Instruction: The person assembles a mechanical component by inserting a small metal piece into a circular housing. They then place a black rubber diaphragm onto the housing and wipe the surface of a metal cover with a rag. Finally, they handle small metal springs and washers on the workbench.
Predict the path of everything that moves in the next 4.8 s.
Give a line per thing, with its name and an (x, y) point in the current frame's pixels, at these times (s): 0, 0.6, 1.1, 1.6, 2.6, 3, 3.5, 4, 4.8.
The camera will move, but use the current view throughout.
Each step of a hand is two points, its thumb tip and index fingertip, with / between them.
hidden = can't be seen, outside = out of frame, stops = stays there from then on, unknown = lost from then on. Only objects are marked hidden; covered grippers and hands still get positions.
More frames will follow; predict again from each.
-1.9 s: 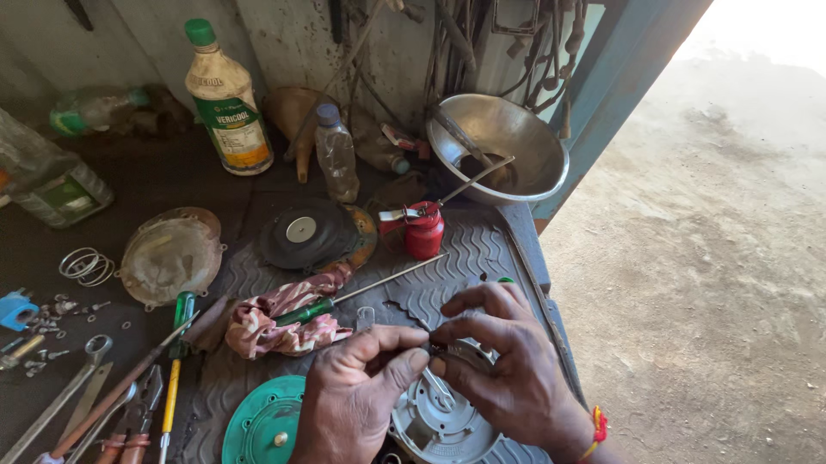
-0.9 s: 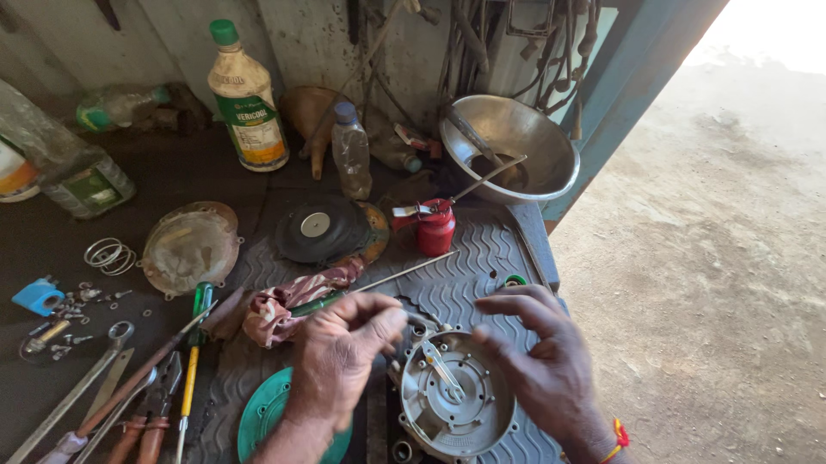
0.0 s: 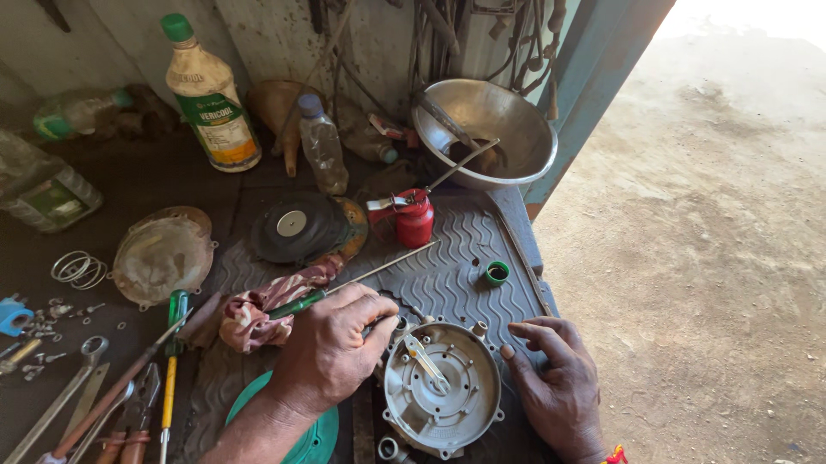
red and white patterned rag: (271, 312) (271, 312) (271, 312) (271, 312) (271, 312) (271, 312) (271, 312) (271, 312) (287, 306)
left hand: (393, 321)/(392, 310) (405, 329)/(402, 320) (408, 326)/(400, 316) (407, 332)/(404, 311) (409, 338)/(404, 314) (412, 337)/(403, 301) (413, 332)/(411, 315) (413, 331)/(407, 315) (306, 344)/(294, 317)
right hand: (505, 350)/(512, 326) (506, 349)/(512, 326) (505, 351)/(509, 332) (504, 353)/(510, 333) (505, 354)/(510, 335) (505, 353)/(511, 333) (507, 354)/(513, 334) (504, 369)/(520, 325) (433, 449)/(470, 358)

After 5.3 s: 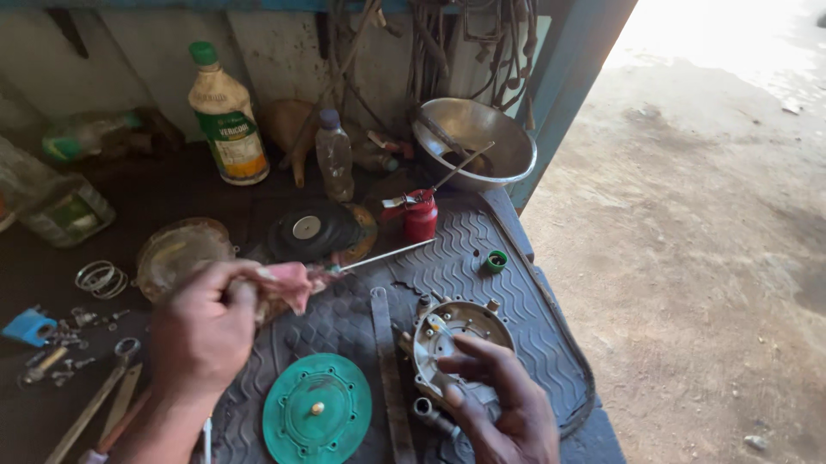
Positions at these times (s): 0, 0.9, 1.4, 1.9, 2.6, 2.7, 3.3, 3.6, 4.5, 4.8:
red and white patterned rag: (284, 284) (328, 371) hidden hidden (350, 383) (403, 369) (433, 289) (293, 345) stops
black rubber diaphragm with metal center disc: (306, 228) (306, 228) (312, 223) (279, 265) (358, 445) (369, 441) (332, 454) (249, 455) (638, 396) (624, 338)
left hand: (248, 279)/(257, 272) (290, 284)/(287, 279) (302, 255)/(305, 243) (201, 227)/(243, 222) (294, 391)/(335, 374) (307, 399)/(348, 384) (300, 435)/(326, 415) (271, 439)/(295, 418) (421, 345)/(412, 331) (456, 414)/(438, 393)
right hand: (447, 388)/(457, 337) (443, 352)/(437, 334) unknown

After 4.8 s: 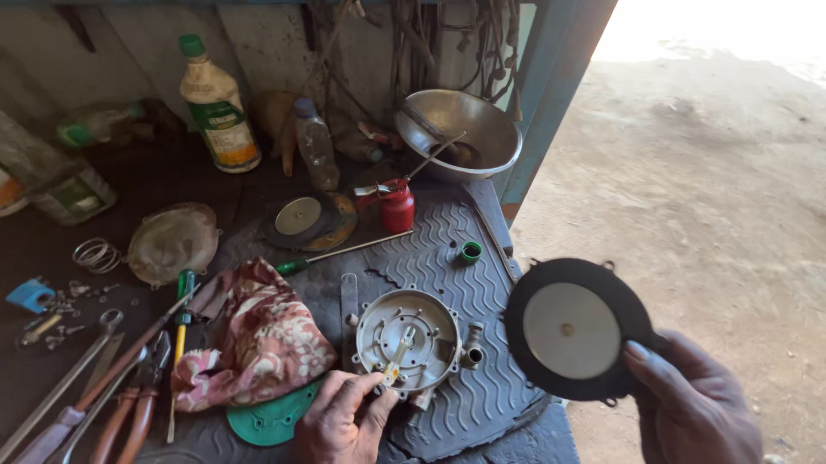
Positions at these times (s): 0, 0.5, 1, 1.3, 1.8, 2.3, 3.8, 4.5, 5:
round metal housing: (408, 340) (417, 362) (417, 362) (417, 362) (417, 362) (417, 362) (410, 337) (419, 325) (419, 319)
black rubber diaphragm with metal center disc: (570, 330) (372, 318) (364, 249) (366, 252) (388, 257) (393, 246) (403, 283) (418, 280) (408, 273)
left hand: (392, 396)/(377, 375) (336, 317)/(343, 310) (337, 241)/(356, 250) (337, 242)/(359, 251) (360, 246)/(372, 269) (373, 241)/(392, 250) (385, 389)/(378, 363) (399, 331)/(392, 310) (397, 319)/(392, 299)
right hand: (642, 350)/(626, 334) (448, 313)/(433, 298) (485, 267)/(462, 245) (484, 265)/(462, 248) (478, 256)/(451, 229) (427, 266)/(395, 245) (430, 305)/(419, 258) (432, 285)/(424, 244) (426, 273)/(414, 239)

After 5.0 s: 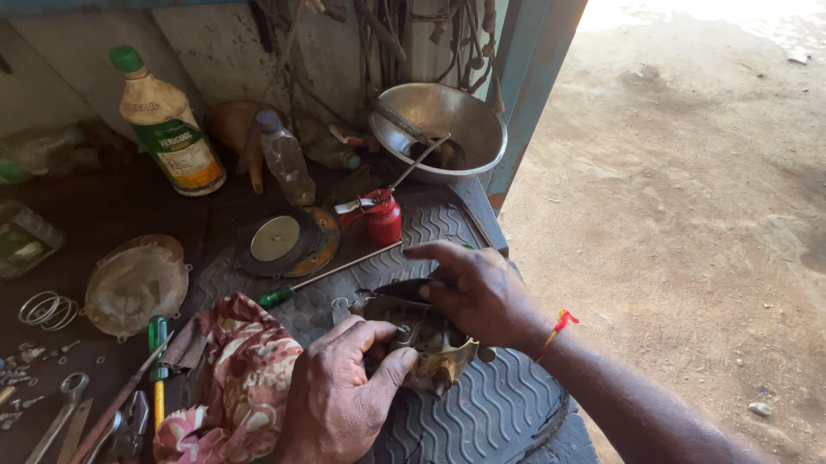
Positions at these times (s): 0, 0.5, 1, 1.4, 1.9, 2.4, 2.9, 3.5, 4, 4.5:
round metal housing: (426, 340) (425, 348) (411, 392) (412, 392) (414, 392) (412, 397) (406, 409) stops
black rubber diaphragm with metal center disc: (407, 291) (402, 305) (412, 360) (411, 366) (411, 366) (411, 373) stops
left hand: (407, 355)/(397, 330) (409, 350)/(398, 325) (405, 438)/(393, 409) (339, 424)/(330, 403) (367, 403)/(355, 390) (373, 408)/(360, 394) (362, 413)/(357, 395) (367, 410)/(374, 391) (359, 424)/(366, 403) (359, 425)/(358, 403)
right hand: (430, 294)/(411, 256) (416, 303)/(394, 264) (433, 401)/(406, 341) (513, 409)/(509, 363) (472, 429)/(475, 387) (435, 462)/(415, 406) (435, 456)/(409, 411) (434, 402)/(418, 366) (448, 441)/(422, 402) (458, 434)/(438, 394)

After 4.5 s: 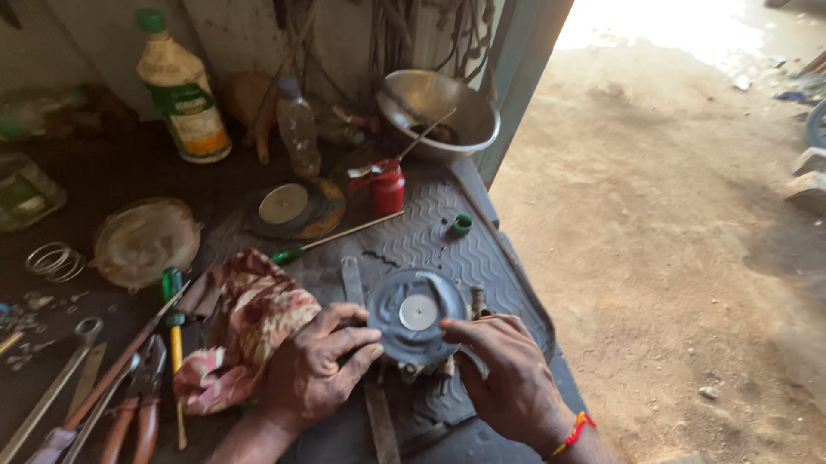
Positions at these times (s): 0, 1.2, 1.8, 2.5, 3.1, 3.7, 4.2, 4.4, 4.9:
left hand: (378, 350)/(375, 333) (364, 293)/(368, 280) (367, 286)/(371, 281) (375, 286)/(378, 281) stops
right hand: (465, 354)/(451, 317) (475, 337)/(484, 302) (475, 332)/(484, 296) (476, 333)/(482, 296) (478, 337)/(482, 305) (480, 339)/(493, 303) (479, 345)/(463, 309) (485, 347)/(471, 312) (505, 352)/(493, 314)

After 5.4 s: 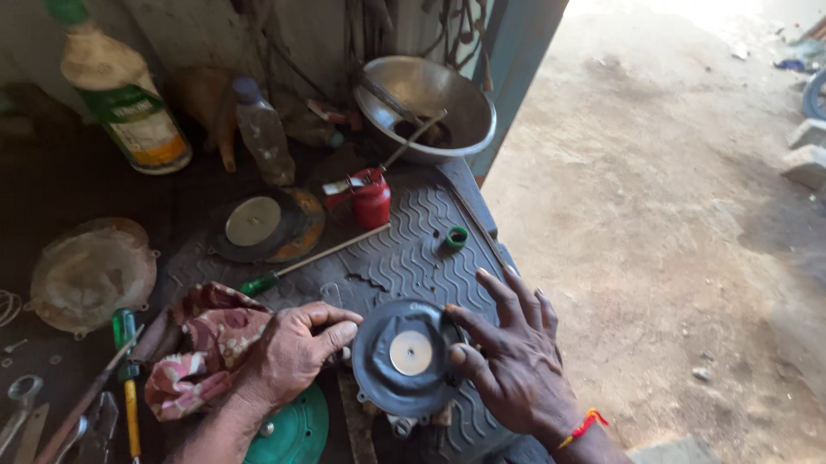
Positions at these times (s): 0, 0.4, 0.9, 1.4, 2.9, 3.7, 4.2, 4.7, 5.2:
red and white patterned rag: (206, 348) (206, 348) (294, 407) (369, 426) (282, 399) (308, 341) (237, 334) (295, 356) (295, 356)
tarnished round metal cover: (93, 276) (93, 276) (93, 276) (117, 252) outside (142, 419) (5, 384) (67, 462) (188, 460)
left hand: (352, 329)/(358, 324) (292, 353)/(284, 312) (293, 423)/(304, 397) (150, 280)/(86, 209) (272, 439)/(284, 409) (228, 361)/(263, 354) (167, 382)/(206, 364) (190, 392)/(232, 372) (287, 398)/(323, 376)
right hand: (461, 346)/(457, 303) (480, 355)/(490, 309) (340, 389)/(319, 341) (380, 390)/(365, 377) (300, 448)/(265, 393) (263, 439)/(234, 401) (184, 389)/(186, 364) (163, 379)/(155, 338) (159, 419)/(138, 367)

